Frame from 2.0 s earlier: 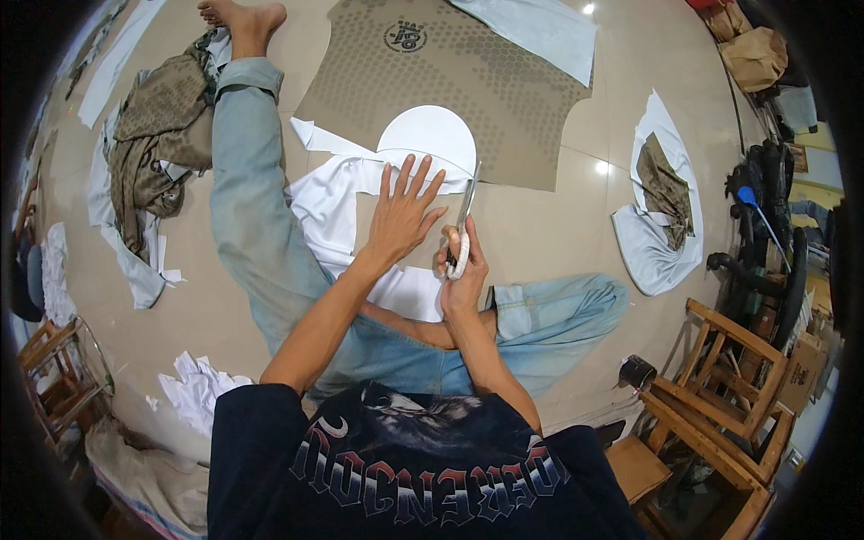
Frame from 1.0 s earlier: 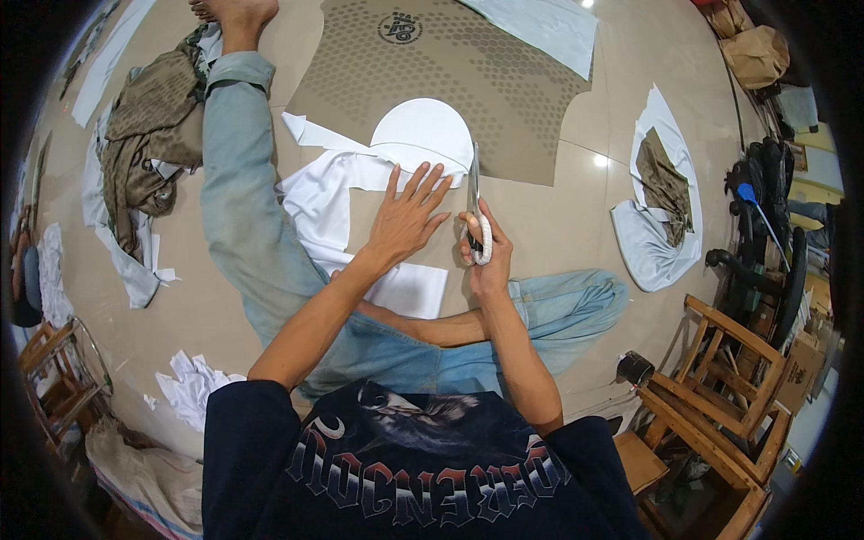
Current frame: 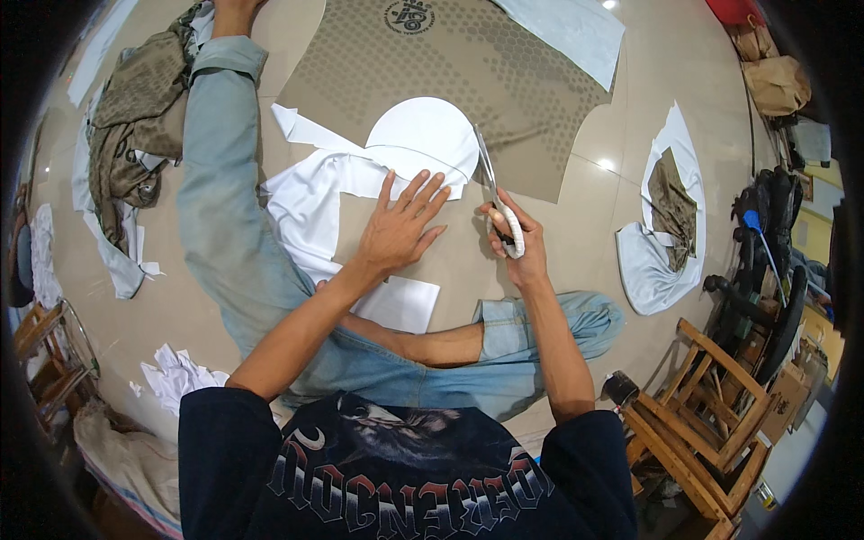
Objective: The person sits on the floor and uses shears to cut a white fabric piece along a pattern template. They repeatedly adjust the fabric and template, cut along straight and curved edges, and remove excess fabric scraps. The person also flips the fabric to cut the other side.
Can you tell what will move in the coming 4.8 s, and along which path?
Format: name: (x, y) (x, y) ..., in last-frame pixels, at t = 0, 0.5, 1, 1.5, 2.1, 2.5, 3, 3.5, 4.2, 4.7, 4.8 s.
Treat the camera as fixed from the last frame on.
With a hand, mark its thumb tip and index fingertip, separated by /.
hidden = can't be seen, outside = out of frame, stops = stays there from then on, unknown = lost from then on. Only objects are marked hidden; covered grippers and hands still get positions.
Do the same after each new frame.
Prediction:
white-handled shears: (495, 198) (501, 195) (503, 181) (511, 163) (524, 145) (556, 29) (601, 187) (444, 247) (450, 198) (460, 199) (464, 198)
olive fabric panel with round black logo: (452, 65) (452, 65) (452, 65) (452, 65) (452, 65) (439, 65) (481, 98) (516, 143) stops
white fabric offcut with rounded flap: (328, 186) (328, 186) (328, 186) (328, 186) (328, 186) (328, 186) (328, 200) (317, 212) (310, 216) stops
left hand: (441, 230)/(449, 189) (439, 229)/(447, 194) (440, 229)/(446, 197) (440, 228)/(445, 200) (440, 232)/(448, 197) (426, 198)/(418, 152) (394, 75)/(391, 42) (397, 161)/(384, 111) unknown
right hand: (497, 214)/(496, 188) (500, 214)/(502, 185) (503, 198)/(502, 172) (514, 176)/(507, 154) (533, 163)/(519, 138) (553, 49)/(564, 24) (598, 199)/(613, 178) (443, 264)/(451, 232) (441, 208)/(452, 185) (450, 214)/(461, 187) (457, 216)/(466, 187)

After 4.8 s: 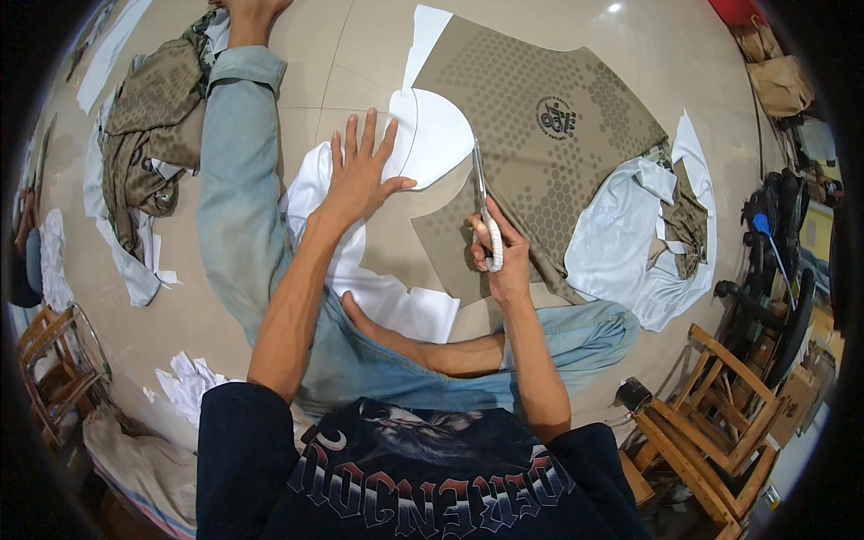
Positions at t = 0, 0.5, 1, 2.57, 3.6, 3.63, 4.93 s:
white-handled shears: (485, 211) (500, 192) (506, 184) (502, 123) (488, 104) (490, 105) (589, 228)
olive fabric panel with round black logo: (536, 155) (536, 155) (536, 155) (536, 155) (536, 155) (536, 155) (552, 137)
right hand: (478, 229)/(486, 200) (502, 208)/(499, 181) (508, 198)/(504, 173) (515, 137)/(498, 116) (505, 118)/(489, 99) (505, 120)/(491, 99) (593, 225)/(618, 208)

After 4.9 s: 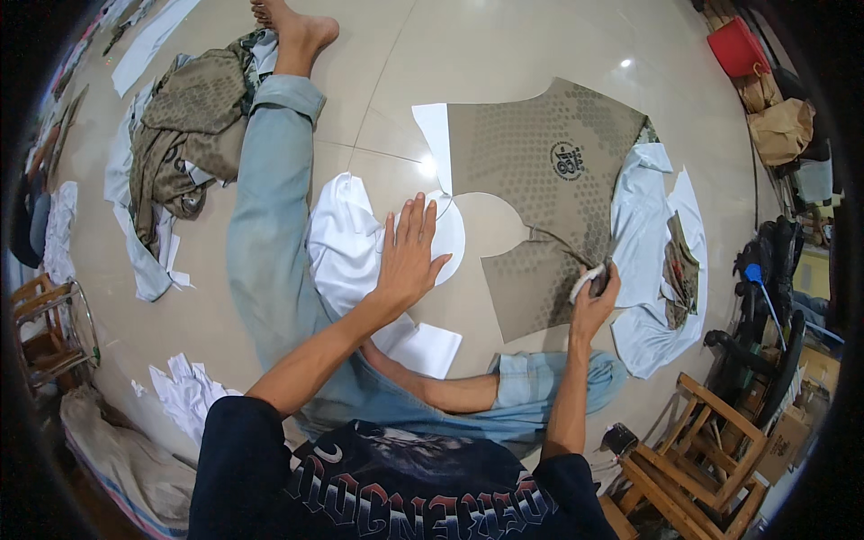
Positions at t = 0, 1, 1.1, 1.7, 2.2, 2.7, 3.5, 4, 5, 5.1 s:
white-handled shears: (583, 281) (457, 270) (457, 268) (460, 240) (459, 235) (455, 217) (452, 184) (451, 180) (544, 151) (494, 54)
olive fabric panel with round black logo: (556, 196) (550, 213) (550, 213) (550, 213) (550, 213) (550, 213) (550, 213) (550, 213) (522, 147) (434, 158)
white fabric offcut with rounded flap: (365, 263) (371, 292) (371, 293) (372, 293) (373, 296) (374, 295) (373, 296) (373, 301) (417, 307) (412, 323)
left hand: (446, 253)/(430, 203) (424, 249)/(416, 243) (423, 249)/(416, 244) (422, 255)/(416, 247) (423, 258)/(416, 250) (422, 260)/(418, 252) (424, 262)/(420, 253) (422, 262)/(418, 253) (426, 338)/(434, 304) (423, 343)/(427, 324)
right hand: (587, 278)/(612, 263) (449, 285)/(457, 257) (449, 285)/(456, 256) (457, 258)/(460, 231) (453, 248)/(458, 225) (449, 226)/(455, 206) (441, 192)/(450, 176) (445, 193)/(449, 174) (528, 167)/(546, 144) (462, 83)/(484, 45)

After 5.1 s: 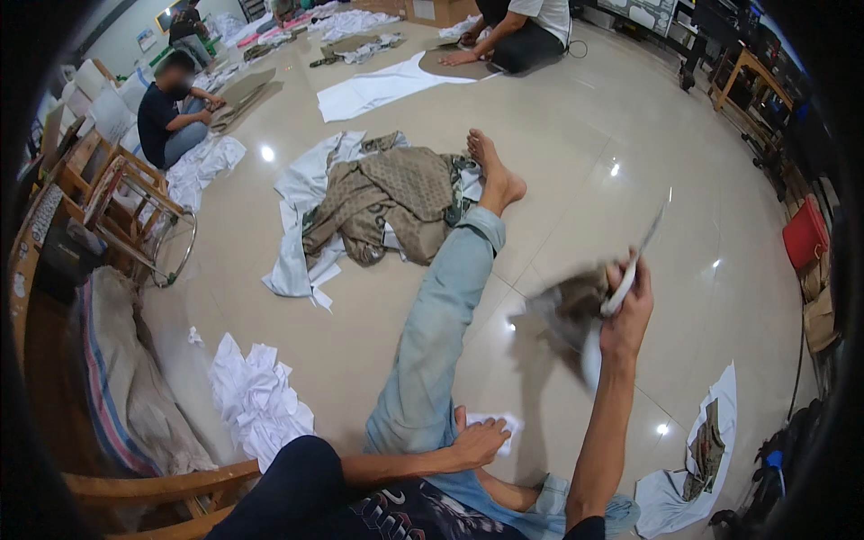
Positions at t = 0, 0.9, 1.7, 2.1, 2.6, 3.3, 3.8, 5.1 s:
white-handled shears: (635, 259) (690, 442) (672, 395) (592, 366) (575, 429) hidden hidden (549, 467)
olive fabric panel with round black logo: (574, 313) (421, 208) stops
olive DIRGAHAYU fabric panel with white border: (703, 452) (705, 470) (702, 446) (663, 422) (570, 357) (539, 427) (657, 248) (647, 353)
left hand: (493, 448)/(503, 435) (510, 415)/(529, 389) (541, 433)/(561, 423) (528, 380)/(530, 387) (488, 358)/(483, 355) (433, 271)/(452, 257) (511, 16)/(509, 7) (526, 376)/(528, 363)
right hand: (614, 272)/(630, 251) (679, 447)/(696, 444) (657, 410)/(674, 402) (587, 381)/(599, 365) (562, 447)/(582, 439) (691, 510)/(703, 502) (771, 401)/(774, 391) (543, 467)/(555, 448)

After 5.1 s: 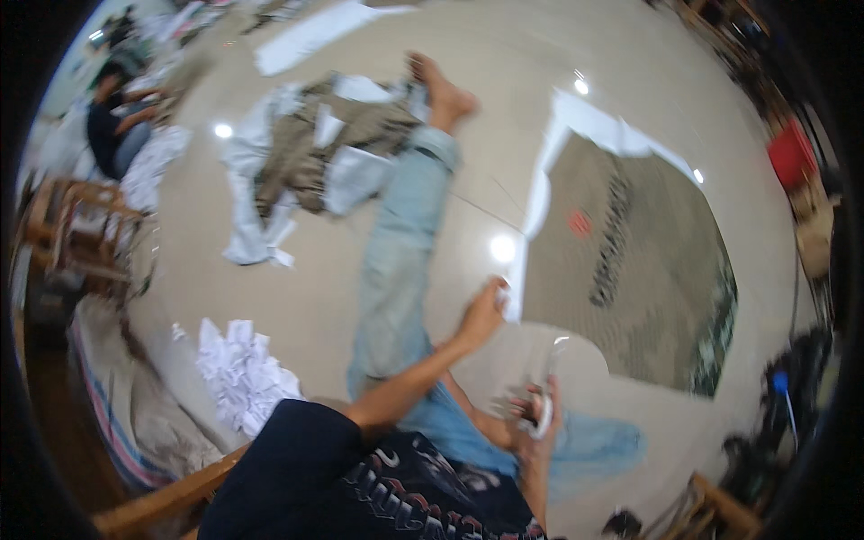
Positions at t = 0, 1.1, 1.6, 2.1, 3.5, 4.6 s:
white-handled shears: (544, 398) (534, 386) (526, 379) (512, 371) (509, 340) (519, 294)
olive DIRGAHAYU fabric panel with white border: (632, 263) (629, 263) (621, 262) (618, 270) stops
left hand: (503, 301)/(503, 286) (501, 312)/(501, 296) (497, 316)/(498, 305) (494, 316)/(493, 307) stops
right hand: (537, 400)/(547, 376) (551, 394)/(542, 374) (539, 390)/(536, 369) (511, 383)/(517, 364) (502, 350)/(512, 332) (512, 302)/(520, 287)

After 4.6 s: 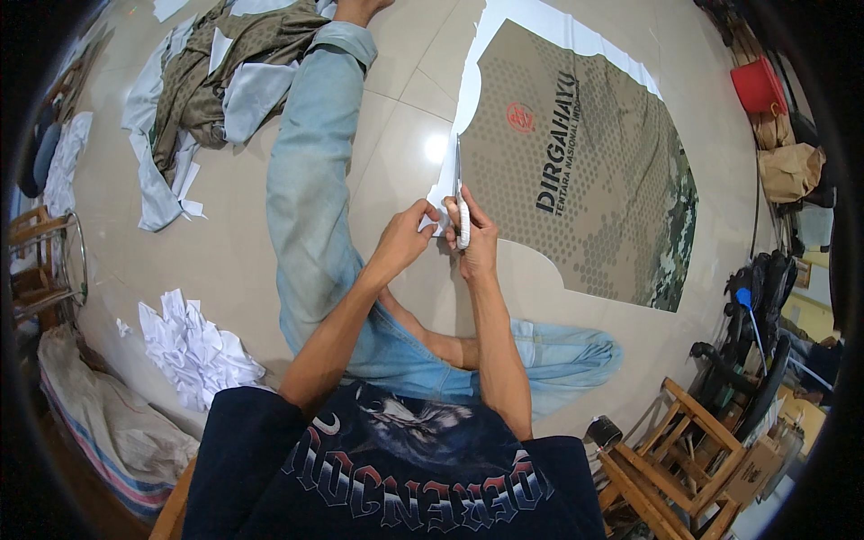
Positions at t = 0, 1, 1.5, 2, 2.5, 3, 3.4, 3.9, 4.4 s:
white-handled shears: (459, 197) (463, 285) (465, 222) (467, 217) (482, 227) (496, 205) (494, 205) (502, 197) (506, 183)
olive DIRGAHAYU fabric panel with white border: (572, 165) (595, 178) (589, 176) (589, 176) (587, 174) stops
left hand: (433, 227)/(430, 219) (459, 202)/(458, 178) (458, 190)/(456, 187) (459, 192)/(455, 188) (456, 195)/(454, 190) (456, 199)/(453, 193) stops
right hand: (452, 207)/(459, 188) (463, 295)/(470, 273) (456, 229)/(469, 214) (454, 224)/(467, 212) (475, 236)/(484, 218) (491, 214)/(496, 197) (484, 215)/(493, 197) (497, 205)/(500, 189) (503, 192)/(504, 176)

